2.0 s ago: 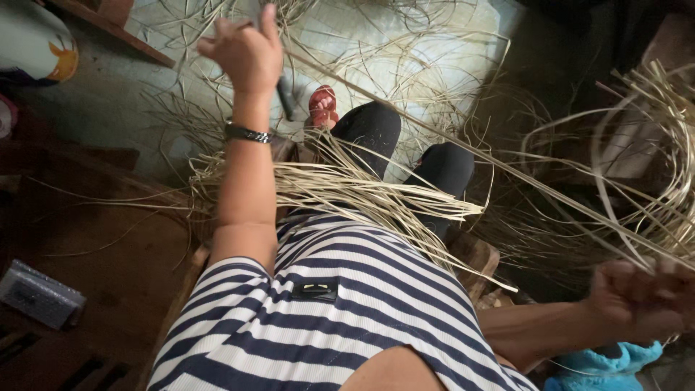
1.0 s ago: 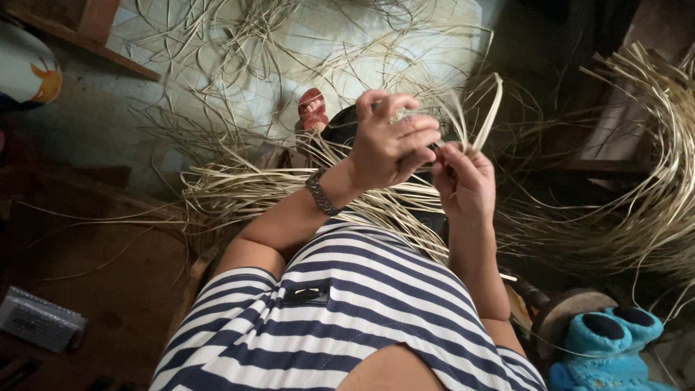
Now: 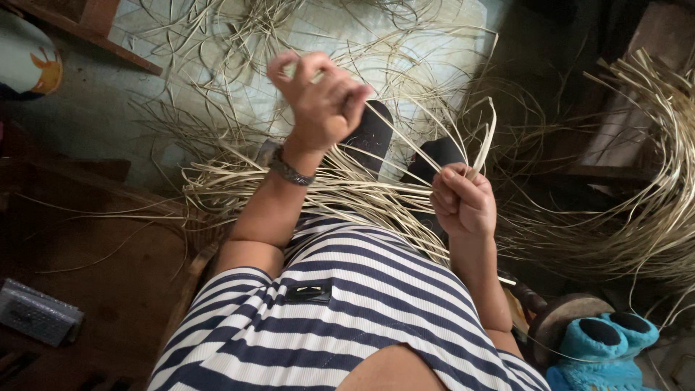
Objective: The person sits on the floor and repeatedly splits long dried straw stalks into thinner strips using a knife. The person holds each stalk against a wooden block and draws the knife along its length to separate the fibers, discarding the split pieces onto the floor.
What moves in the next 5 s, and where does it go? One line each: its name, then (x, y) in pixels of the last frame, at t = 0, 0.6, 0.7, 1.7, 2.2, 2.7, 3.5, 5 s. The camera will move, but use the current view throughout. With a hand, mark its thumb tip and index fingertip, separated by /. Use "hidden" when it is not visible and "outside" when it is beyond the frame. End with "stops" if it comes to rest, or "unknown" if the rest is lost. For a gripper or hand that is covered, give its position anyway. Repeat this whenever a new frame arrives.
black-handled knife: (345, 106) (355, 96) (349, 100) (290, 67) (234, 63) (286, 75) (421, 140) (351, 81)
small bunch of straw strips: (462, 152) (477, 136) (479, 138) (528, 169) (536, 156) (547, 140) (447, 159) (497, 185)
left hand: (371, 93)/(354, 95) (377, 83)/(377, 88) (372, 84)/(366, 98) (292, 29)/(287, 41) (218, 14)/(214, 36) (284, 38)/(292, 65) (450, 137)/(417, 153) (367, 49)/(352, 78)
right hand: (445, 173)/(448, 184) (457, 161)/(452, 169) (459, 158)/(459, 171) (687, 259)/(685, 280) unknown

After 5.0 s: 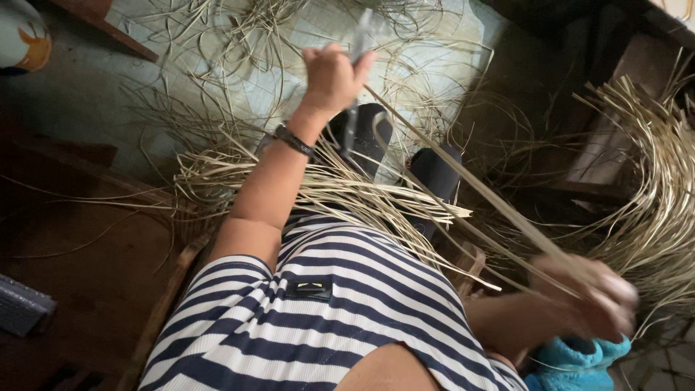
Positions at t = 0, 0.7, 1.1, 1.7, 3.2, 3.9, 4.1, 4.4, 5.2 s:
black-handled knife: (355, 85) (384, 122) (414, 147) (336, 80) (403, 174) (371, 107) (356, 89) (285, 57) (391, 153)
small bunch of straw strips: (489, 195) (467, 137) (450, 139) (481, 174) (438, 155) (469, 170) (488, 176) (529, 187) (460, 144)
left hand: (374, 55)/(356, 82) (432, 118)/(404, 134) (449, 142)/(424, 147) (356, 50)/(330, 74) (434, 185)/(428, 167) (394, 98)/(383, 107) (374, 75)/(363, 85) (282, 17)/(275, 29) (416, 123)/(404, 137)
right hand: (594, 281)/(591, 273) (443, 155)/(444, 158) (426, 166)/(424, 179) (466, 202)/(466, 213) (431, 170)/(423, 183) (461, 187)/(458, 193) (482, 196)/(480, 203) (560, 229)/(562, 236) (442, 174)/(442, 166)

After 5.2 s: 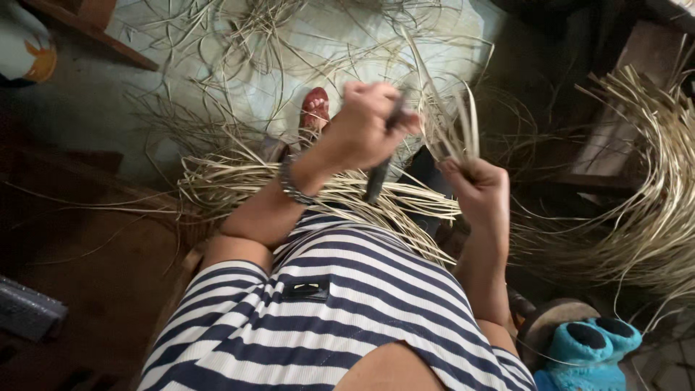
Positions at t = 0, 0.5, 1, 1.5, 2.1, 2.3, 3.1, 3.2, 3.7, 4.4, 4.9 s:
black-handled knife: (388, 147) (420, 150) (361, 81) (340, 103) (415, 147) (402, 131) (283, 55) (334, 84) (404, 157) (329, 81) (332, 83)
small bunch of straw strips: (458, 136) (453, 138) (520, 183) (528, 133) (446, 137) (444, 140) (470, 148) (467, 140) (438, 158) (459, 156) (457, 144)
left hand: (412, 116)/(400, 130) (447, 144)/(414, 151) (383, 59)/(359, 80) (380, 80)/(348, 106) (434, 148)/(412, 150) (431, 133)/(405, 145) (316, 27)/(298, 33) (356, 78)/(353, 77) (433, 162)/(421, 162) (340, 58)/(329, 67) (350, 79)/(343, 86)
right hand: (440, 166)/(441, 159) (430, 171)/(431, 183) (514, 216)/(540, 216) (534, 172)/(535, 167) (413, 166)/(410, 178) (418, 168)/(416, 180) (460, 167)/(454, 179) (454, 162)/(448, 164) (428, 172)/(430, 182) (449, 179)/(452, 184) (426, 179)/(423, 184)

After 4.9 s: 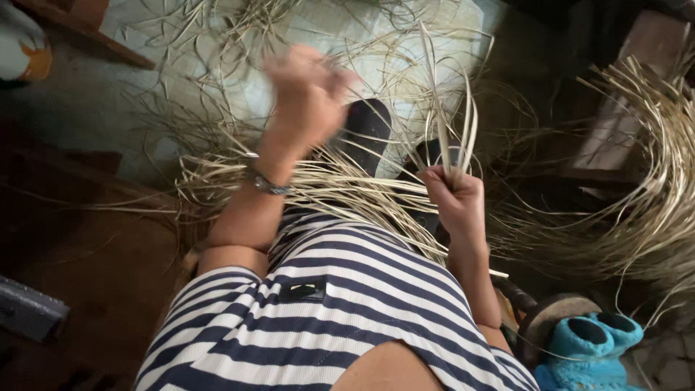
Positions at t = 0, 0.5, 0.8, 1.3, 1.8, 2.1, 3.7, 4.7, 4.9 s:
black-handled knife: (326, 81) (411, 156) (363, 116) (252, 90) (392, 162) (418, 163) (270, 57) (406, 140) (372, 87)
small bunch of straw strips: (454, 141) (452, 144) (481, 152) (583, 150) (466, 120) (448, 124) (503, 166) (422, 158) (445, 146)
left hand: (344, 77)/(337, 83) (441, 142)/(409, 152) (389, 81)/(368, 98) (242, 33)/(239, 65) (420, 156)/(422, 155) (448, 162)/(454, 153) outside/(265, 8) (432, 136)/(406, 139) (397, 78)/(378, 81)
right hand: (423, 177)/(420, 182) (428, 173)/(428, 182) (458, 187)/(466, 202) (573, 180)/(581, 201) (448, 150)/(446, 150) (439, 177)/(430, 187) (664, 317)/(676, 313) (433, 162)/(435, 173) (489, 176)/(501, 194)

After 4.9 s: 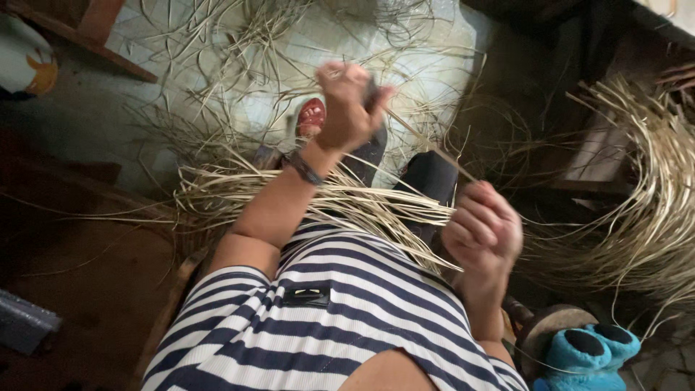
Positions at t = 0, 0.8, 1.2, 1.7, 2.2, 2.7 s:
black-handled knife: (369, 98) (277, 78) (415, 168) (371, 122) (317, 106) (407, 146)
small bunch of straw strips: (440, 154) (481, 133) (430, 165) (479, 185) (508, 181) (447, 135)
left hand: (393, 89)/(375, 92) (274, 47)/(281, 63) (444, 157)/(412, 166) (395, 84)/(393, 80) (339, 59)/(316, 90) (439, 140)/(415, 146)
right hand: (482, 183)/(494, 200) (487, 185)/(475, 178) (420, 184)/(427, 189) (538, 230)/(557, 253) outside/(688, 316) (419, 165)/(416, 168)

